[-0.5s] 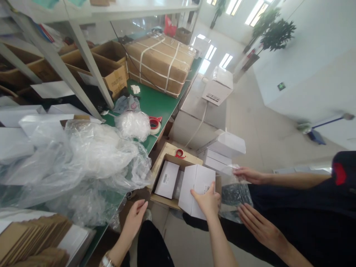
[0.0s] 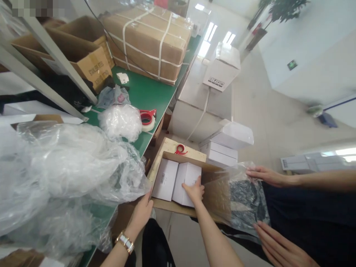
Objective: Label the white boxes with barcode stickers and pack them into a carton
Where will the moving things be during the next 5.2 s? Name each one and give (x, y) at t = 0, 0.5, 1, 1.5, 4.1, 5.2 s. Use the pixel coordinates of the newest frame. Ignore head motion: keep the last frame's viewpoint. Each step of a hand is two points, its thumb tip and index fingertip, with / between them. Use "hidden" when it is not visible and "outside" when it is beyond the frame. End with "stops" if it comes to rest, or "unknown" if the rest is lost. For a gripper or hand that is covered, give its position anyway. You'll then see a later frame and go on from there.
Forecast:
large white box: (186, 184) (183, 184) (184, 176) stops
small white barcoded box: hidden hidden hidden hidden outside (193, 170)
small white barcoded box: hidden hidden hidden hidden outside (187, 184)
left hand: (152, 201)/(153, 190) (151, 201)/(151, 189) (143, 255)/(143, 235) unknown
right hand: (184, 184)/(202, 177) (178, 184)/(195, 176) (179, 204)/(179, 196) unknown

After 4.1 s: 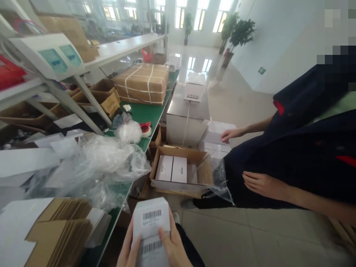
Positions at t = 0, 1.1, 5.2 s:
small white barcoded box: (151, 217) (178, 160) (195, 167)
small white barcoded box: (153, 251) (175, 167) hidden

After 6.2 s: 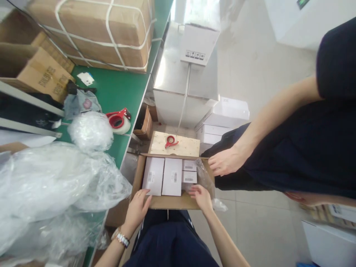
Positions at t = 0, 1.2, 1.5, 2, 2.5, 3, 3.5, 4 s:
small brown cardboard box: hidden hidden hidden hidden (119, 256) outside outside outside
left hand: (149, 196)/(150, 192) outside outside outside/(148, 263) (160, 266)/(154, 259) outside outside outside
right hand: (192, 189)/(191, 189) (172, 253)/(171, 258) (141, 251)/(140, 250) unknown

